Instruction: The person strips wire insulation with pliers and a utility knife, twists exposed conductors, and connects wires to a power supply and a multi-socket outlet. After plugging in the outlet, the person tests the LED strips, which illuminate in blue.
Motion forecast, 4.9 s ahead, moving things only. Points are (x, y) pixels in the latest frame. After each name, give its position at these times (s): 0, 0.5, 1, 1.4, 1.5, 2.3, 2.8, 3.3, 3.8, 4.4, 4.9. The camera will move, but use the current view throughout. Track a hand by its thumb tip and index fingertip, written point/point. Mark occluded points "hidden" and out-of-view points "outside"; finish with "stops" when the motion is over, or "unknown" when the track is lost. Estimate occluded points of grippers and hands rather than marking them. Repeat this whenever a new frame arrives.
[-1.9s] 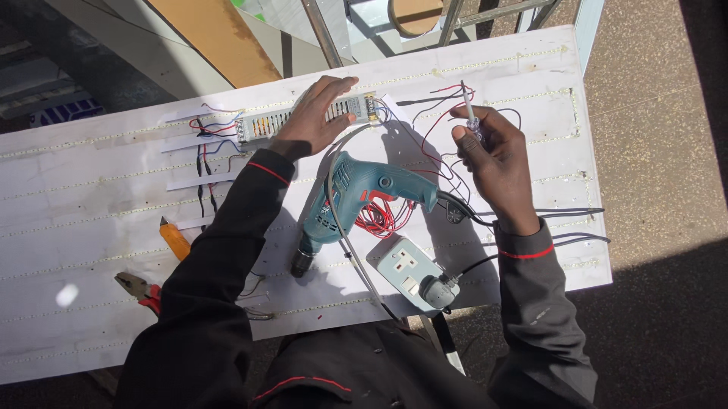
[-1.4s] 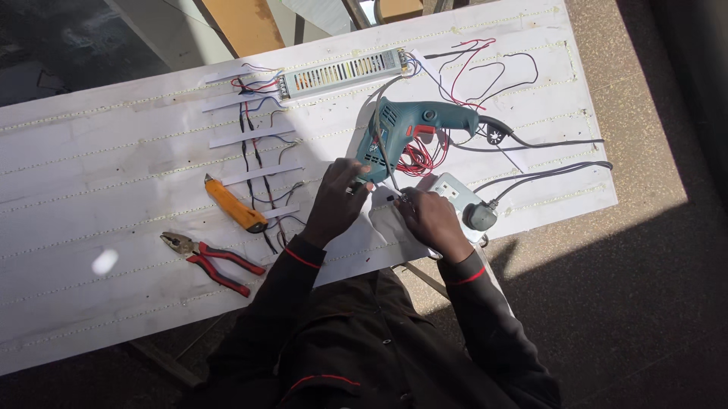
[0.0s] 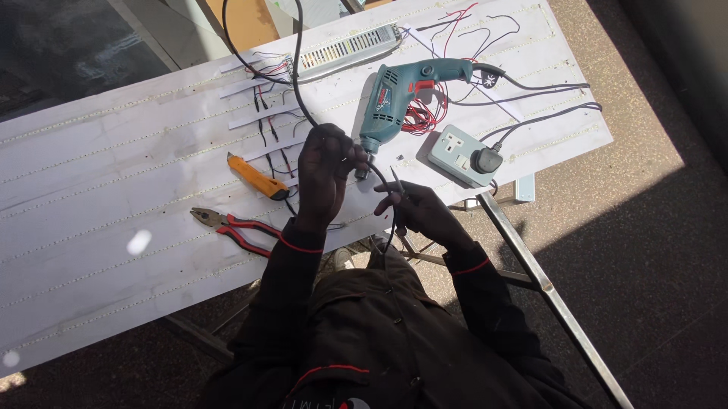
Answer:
clear-handled tester screwdriver: (400, 191) (432, 190) (426, 190) (421, 183) (408, 169) (418, 176) (417, 187) (442, 177) (444, 179) (448, 189) (435, 201)
black power cable with stripped ends: (298, 85) (308, 149) (270, 98) (217, 130) (250, 78) (280, 144) (284, 134) (305, 118) stops
left hand: (330, 139)/(341, 134) (384, 183)/(400, 164) (307, 176)/(337, 159) (236, 132)/(247, 122) (262, 146)/(229, 131) (357, 161)/(362, 163) (367, 176)/(370, 178) (406, 189)/(406, 187) (415, 184)/(414, 183) (405, 193)/(408, 194) (414, 190)/(419, 192)
right hand: (390, 194)/(378, 190) (412, 190)/(410, 174) (412, 187)/(404, 177) (397, 187)/(391, 184) (379, 191)/(372, 189) (395, 176)/(389, 169) (392, 192)/(393, 188) (414, 179)/(416, 171) (423, 179)/(421, 178) (425, 186)/(426, 177) (423, 186)/(421, 187)

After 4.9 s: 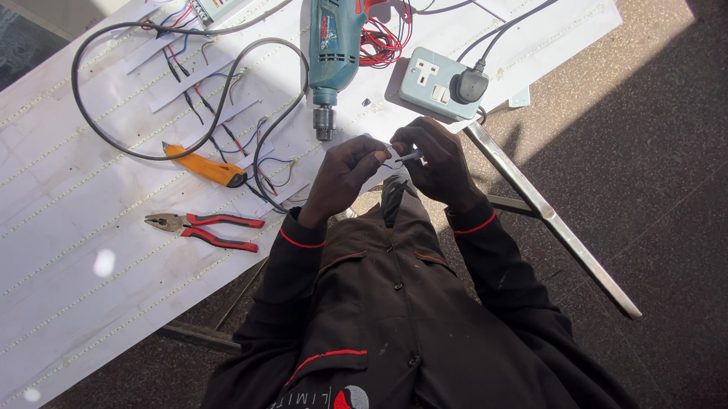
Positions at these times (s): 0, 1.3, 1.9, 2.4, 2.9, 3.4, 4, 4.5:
clear-handled tester screwdriver: (411, 157) (425, 151) (435, 133) (464, 104) (484, 78) (463, 106) (444, 110) (428, 111)
black power cable with stripped ends: (222, 97) (229, 81) (233, 76) (241, 62) (255, 42) stops
left hand: (384, 149)/(391, 149) (378, 125)/(385, 127) (389, 132)/(387, 128) (395, 95)/(391, 97) (419, 52)/(417, 55) (405, 67)/(405, 69) (410, 54)/(413, 55) (413, 52)/(417, 54)
right hand: (394, 142)/(393, 143) (396, 137)/(396, 131) (414, 118)/(409, 121) (457, 126)/(466, 76) (484, 105)/(479, 84) (472, 117)/(479, 107) (438, 116)/(442, 113) (416, 111)/(421, 108)

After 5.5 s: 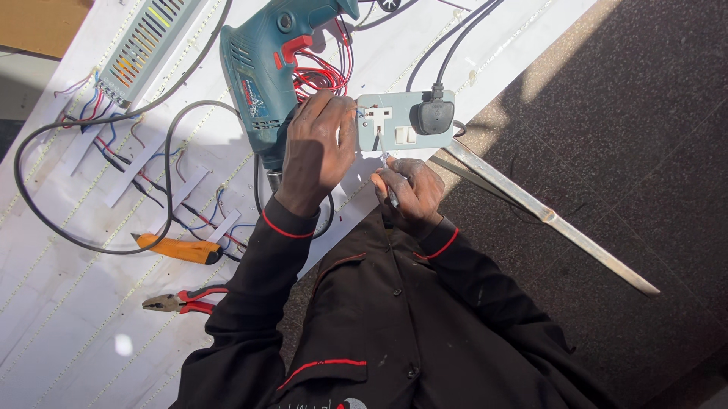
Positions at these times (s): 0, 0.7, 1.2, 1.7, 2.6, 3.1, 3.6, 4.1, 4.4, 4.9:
left hand: (350, 109)/(355, 108) (369, 110)/(376, 109) (366, 125)/(374, 123) (381, 118)/(376, 123) (358, 104)/(365, 107) (373, 105)/(378, 113) (363, 103)/(374, 106) (365, 106)/(368, 116) (355, 109)/(362, 113) (344, 112)/(358, 125)

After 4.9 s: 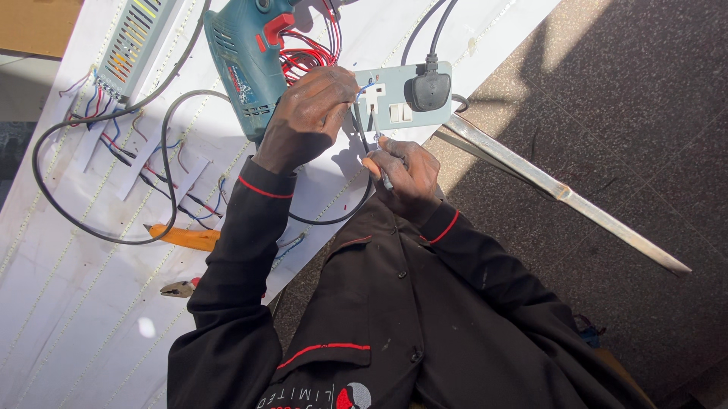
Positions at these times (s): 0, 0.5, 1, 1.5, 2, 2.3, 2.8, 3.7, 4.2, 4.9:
left hand: (332, 92)/(347, 105) (346, 85)/(355, 95) (332, 89)/(354, 96) (362, 85)/(371, 84) (385, 104)/(376, 95) (374, 91)/(386, 73) (354, 90)/(370, 87) (366, 92)/(378, 80) (365, 95)/(383, 77) (362, 93)/(383, 75)

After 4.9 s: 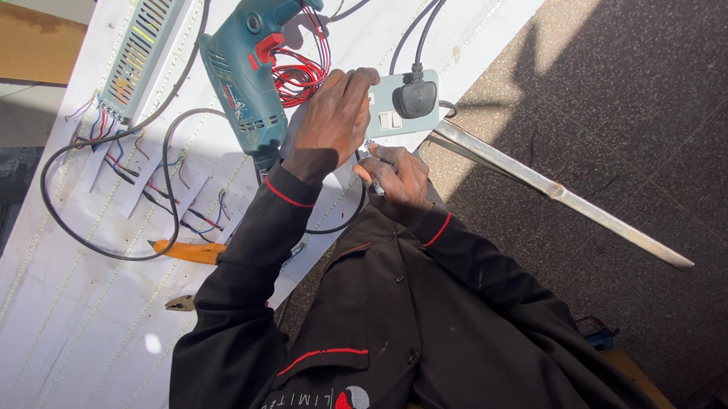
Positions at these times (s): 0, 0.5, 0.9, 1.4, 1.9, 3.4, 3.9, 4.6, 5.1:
clear-handled tester screwdriver: (374, 174) (373, 168) (372, 167) (376, 167) (398, 116) (408, 122) (403, 143) (408, 144) (413, 143)
black power cable with stripped ends: (165, 158) (164, 162) (160, 167) (161, 172) (160, 174) (160, 174) (165, 185) (159, 184) (158, 186)
left hand: (353, 105)/(372, 86) (361, 100)/(360, 66) (350, 143)/(341, 130) (364, 163)/(356, 122) (354, 159)/(350, 115) (359, 154)/(355, 120) (361, 149)/(361, 112) (360, 155)/(354, 110) (360, 155)/(352, 111)
right hand: (358, 168)/(363, 162) (359, 164)/(365, 162) (358, 168)/(363, 160) (353, 164)/(358, 154) (394, 106)/(404, 92) (387, 122)/(393, 103) (386, 144)/(389, 109) (387, 144)/(395, 101) (394, 143)/(396, 107)

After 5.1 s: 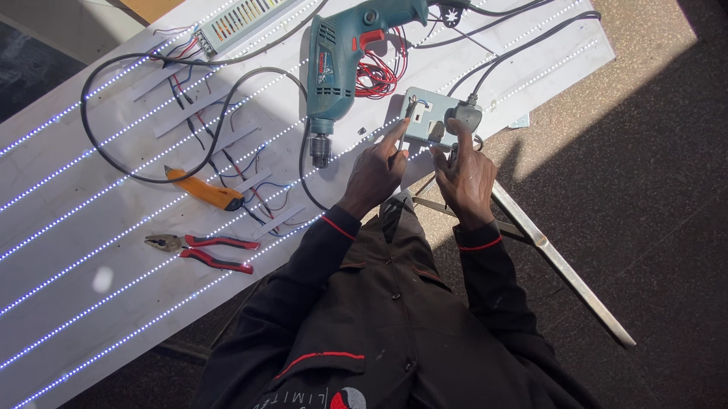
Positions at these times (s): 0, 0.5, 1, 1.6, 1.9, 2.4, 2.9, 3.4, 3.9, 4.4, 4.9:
clear-handled tester screwdriver: (452, 157) (440, 149) (441, 152) (438, 156) (436, 158) (441, 158) (441, 157) (440, 153) (440, 156) (438, 163) (437, 163)
right hand: (435, 153)/(449, 124) (424, 145)/(447, 102) (424, 146)/(440, 113) (424, 147)/(434, 125) (420, 151)/(430, 128) (430, 148)/(438, 130) (430, 147)/(437, 127) (431, 144)/(435, 126) (431, 145)/(433, 130) (431, 143)/(426, 141) (434, 145)/(428, 142)

